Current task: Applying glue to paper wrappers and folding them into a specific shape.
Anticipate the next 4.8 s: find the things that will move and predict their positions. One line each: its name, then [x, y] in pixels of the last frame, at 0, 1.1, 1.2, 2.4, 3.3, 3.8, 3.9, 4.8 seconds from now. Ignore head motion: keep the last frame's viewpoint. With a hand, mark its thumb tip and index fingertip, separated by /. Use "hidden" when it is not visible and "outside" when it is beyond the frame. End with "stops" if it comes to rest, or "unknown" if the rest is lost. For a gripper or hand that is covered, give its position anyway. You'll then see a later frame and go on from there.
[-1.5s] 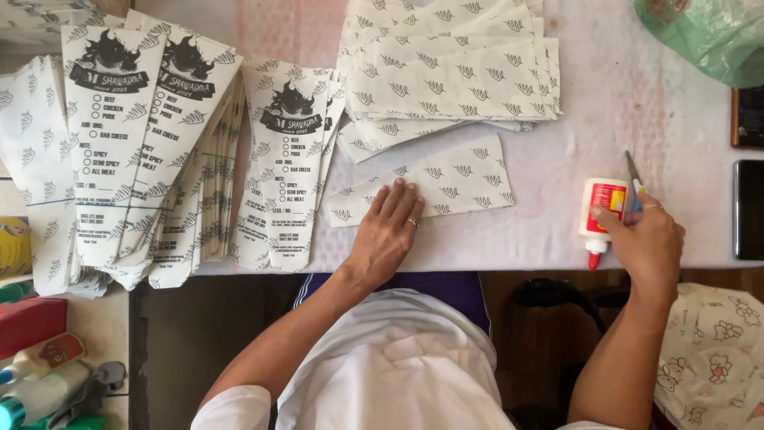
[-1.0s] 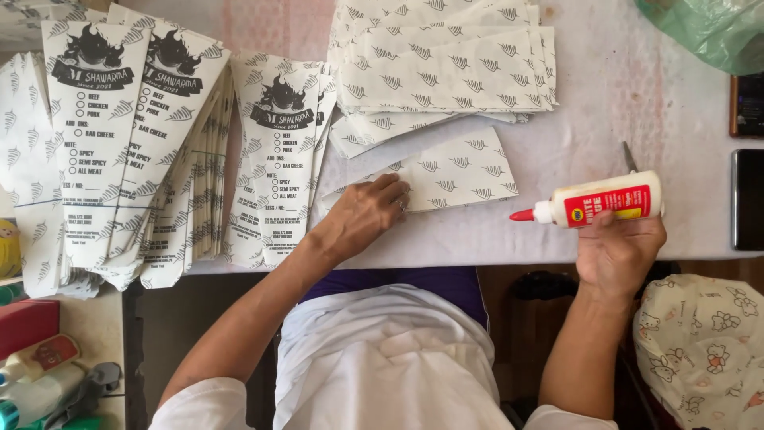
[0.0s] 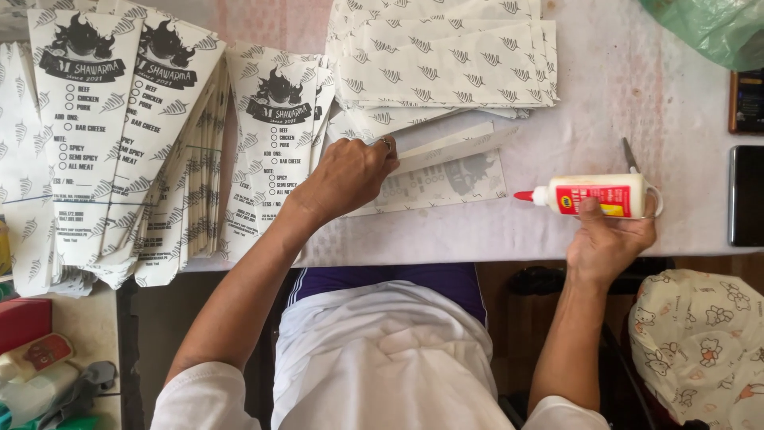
white glue bottle with red tip: [591, 196] [363, 201] [405, 193] [568, 183] stops
printed tapered paper wrapper: [427, 174] [421, 168] [420, 160] [419, 176] [420, 177] [419, 176] [419, 178] [426, 180]
left hand: [386, 160]/[379, 158] [392, 155]/[385, 153] [393, 163]/[384, 159] [355, 216]/[363, 211] [357, 221]/[364, 211] [365, 233]/[386, 211] [367, 234]/[387, 211] [414, 179]/[409, 158]
right hand: [582, 195]/[630, 186] [364, 208]/[386, 190] [417, 194]/[441, 183] [478, 195]/[473, 197] [481, 197]/[476, 198] [481, 200]/[452, 201] [467, 197]/[442, 198] [444, 204]/[455, 137]

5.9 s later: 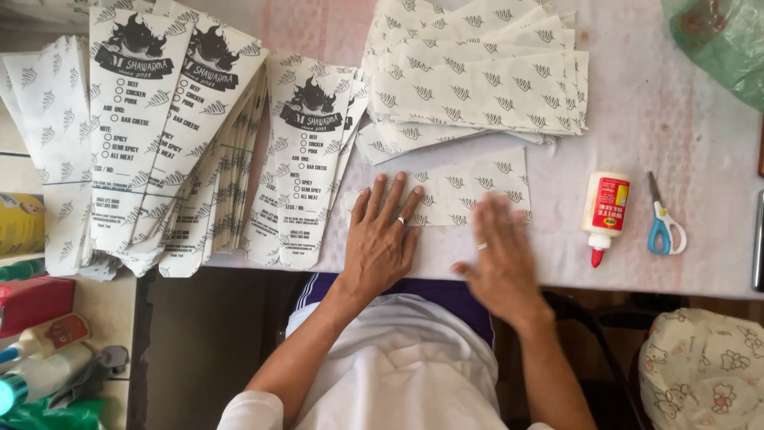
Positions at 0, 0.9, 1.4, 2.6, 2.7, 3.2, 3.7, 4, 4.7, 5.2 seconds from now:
white glue bottle with red tip: [606, 211] [606, 211] [606, 211] [563, 231] [538, 225] [632, 222] [545, 217] [460, 219] [609, 210] [613, 214]
printed tapered paper wrapper: [449, 192] [450, 218] [449, 239] [299, 157] stops
printed tapered paper wrapper: [480, 92] [478, 116] [486, 143] [464, 188] [465, 187] [467, 188] [463, 186] [464, 178] [461, 191] [460, 191]
left hand: [422, 230]/[422, 186] [432, 269]/[437, 251] [400, 279]/[411, 269] [411, 198]/[412, 210] [413, 197]/[405, 207] [412, 191]/[402, 197] [410, 187]/[406, 189] [409, 183]/[405, 186] [413, 228]/[416, 217] [413, 226]/[417, 220]
right hand: [446, 267]/[476, 203] [524, 144]/[515, 123] [527, 172]/[524, 159] [548, 237]/[580, 227] [528, 231]/[559, 223] [619, 222]/[654, 227] [530, 222]/[570, 212] [446, 228]/[478, 215] [624, 203]/[653, 180] [516, 215]/[511, 215]

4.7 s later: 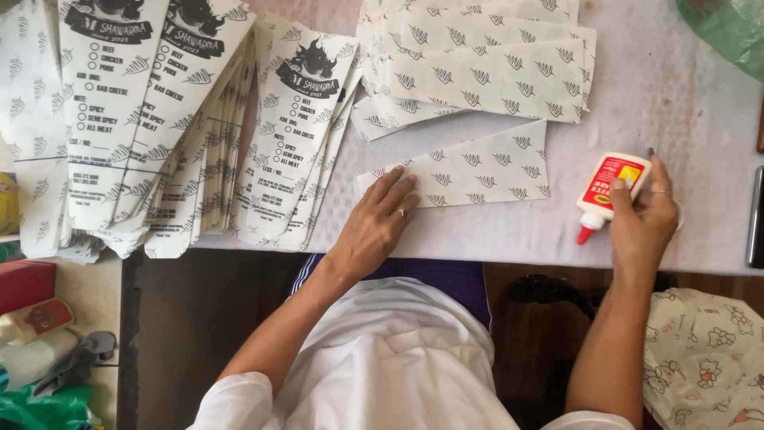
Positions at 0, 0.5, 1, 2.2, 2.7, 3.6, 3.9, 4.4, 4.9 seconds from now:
white glue bottle with red tip: [610, 190] [618, 191] [618, 191] [618, 191] [618, 191] [622, 196] [582, 225] [568, 221] [616, 235]
printed tapered paper wrapper: [461, 171] [459, 170] [464, 169] [467, 172] [449, 226] [294, 135] stops
printed tapered paper wrapper: [487, 79] [487, 79] [487, 79] [487, 79] [492, 82] [471, 184] stops
left hand: [411, 209]/[414, 198] [411, 207]/[415, 201] [412, 219]/[429, 207] [471, 275]/[455, 169] [396, 242]/[396, 236] [421, 202]/[421, 195] [414, 188]/[411, 185] [410, 177]/[406, 171] [413, 173]/[404, 172]
right hand: [624, 183]/[654, 160] [517, 195]/[511, 195] [425, 221]/[425, 173] [547, 177]/[564, 134] [518, 115]/[513, 103] [604, 207]/[620, 194] [570, 231]/[599, 220] [553, 225]/[589, 217] [606, 232]/[632, 233]

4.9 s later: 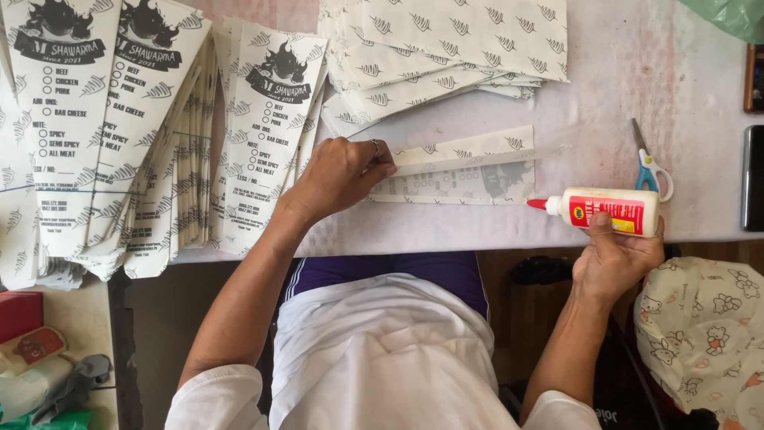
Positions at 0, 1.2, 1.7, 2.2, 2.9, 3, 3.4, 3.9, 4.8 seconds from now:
white glue bottle with red tip: [603, 211] [554, 182] [594, 192] stops
printed tapered paper wrapper: [448, 168] [443, 173] [446, 173] [446, 170] [446, 171] [444, 169] [445, 172] [443, 173] [449, 225]
left hand: [391, 167]/[382, 166] [389, 193]/[386, 188] [382, 198]/[383, 197] [384, 196]/[386, 198] [391, 221]/[400, 199] [395, 223]/[403, 199] [400, 213]/[400, 203] [380, 193]/[368, 152] [414, 245]/[424, 240]
right hand: [593, 208]/[621, 207] [567, 185]/[583, 176] [516, 196]/[512, 198] [504, 197]/[498, 198] [468, 215]/[470, 194] [460, 195]/[466, 186] [471, 195]/[499, 134] [477, 200]/[516, 130] [496, 72]/[494, 30]

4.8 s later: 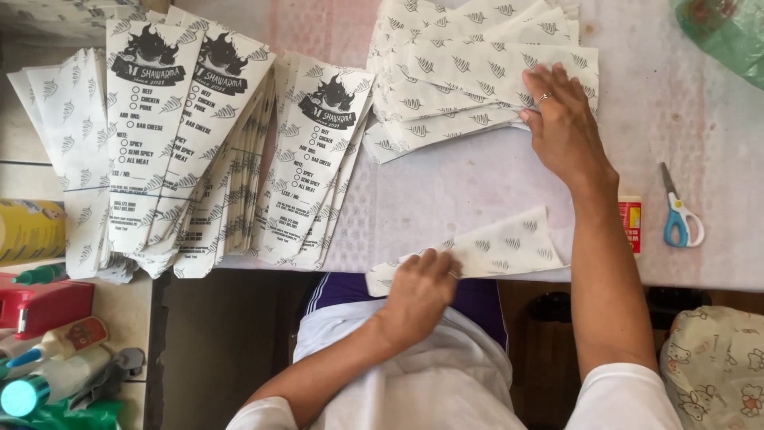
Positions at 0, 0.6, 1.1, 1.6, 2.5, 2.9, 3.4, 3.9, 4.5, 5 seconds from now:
white glue bottle with red tip: [629, 223] [629, 223] [639, 237] [545, 239] [592, 242] [486, 229] [464, 218] [618, 225] stops
printed tapered paper wrapper: [475, 253] [315, 146] [309, 161] stops
printed tapered paper wrapper: [499, 75] [473, 205] [481, 203] [481, 202] [477, 203] [475, 195] [474, 189] [476, 205] stops
left hand: [441, 269]/[451, 265] [331, 170]/[330, 156] [434, 224]/[439, 206] [433, 198]/[417, 204] [431, 195]/[420, 192] [429, 188]/[426, 177] [429, 202]/[430, 187] [410, 223]/[413, 222] [410, 224]/[415, 225] [427, 247]/[437, 226]
right hand: [528, 113]/[528, 76] [499, 233]/[502, 217] [617, 232]/[640, 225] [533, 245]/[560, 236] [581, 247]/[615, 243] [468, 235]/[498, 225] [467, 223]/[495, 203] [594, 222]/[582, 229] [523, 232]/[521, 233] [502, 250]/[504, 234]

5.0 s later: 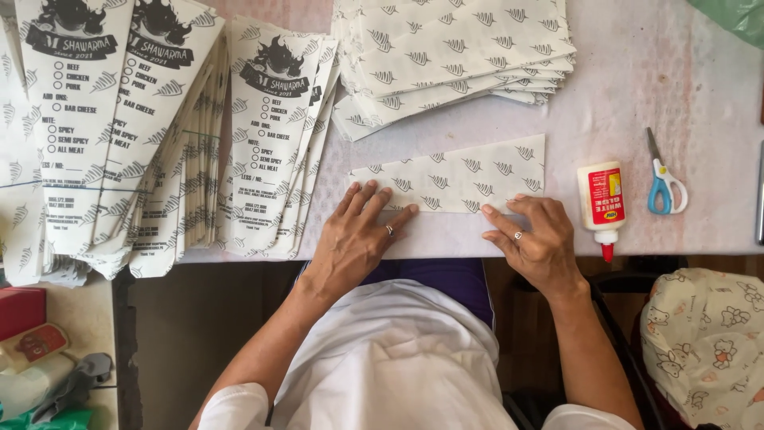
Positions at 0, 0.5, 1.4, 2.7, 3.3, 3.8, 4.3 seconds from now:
white glue bottle with red tip: [603, 203] [603, 203] [603, 203] [603, 203] [606, 201] [637, 203] [528, 203]
printed tapered paper wrapper: [454, 180] [453, 179] [460, 182] [288, 110] [278, 112] [264, 130] [264, 130]
printed tapered paper wrapper: [467, 43] [467, 43] [467, 43] [450, 150] [455, 167] stops
left hand: [405, 229]/[414, 206] [430, 195]/[434, 169] [460, 263]/[430, 169] [309, 166]/[310, 148] [304, 160]/[301, 134] [406, 200]/[407, 187] [399, 180]/[398, 181]
right hand: [484, 227]/[485, 210] [464, 204]/[466, 161] [485, 195]/[537, 135] [478, 168]/[472, 164] [601, 201]/[648, 181] [630, 208]/[664, 187] [505, 208]/[553, 196]

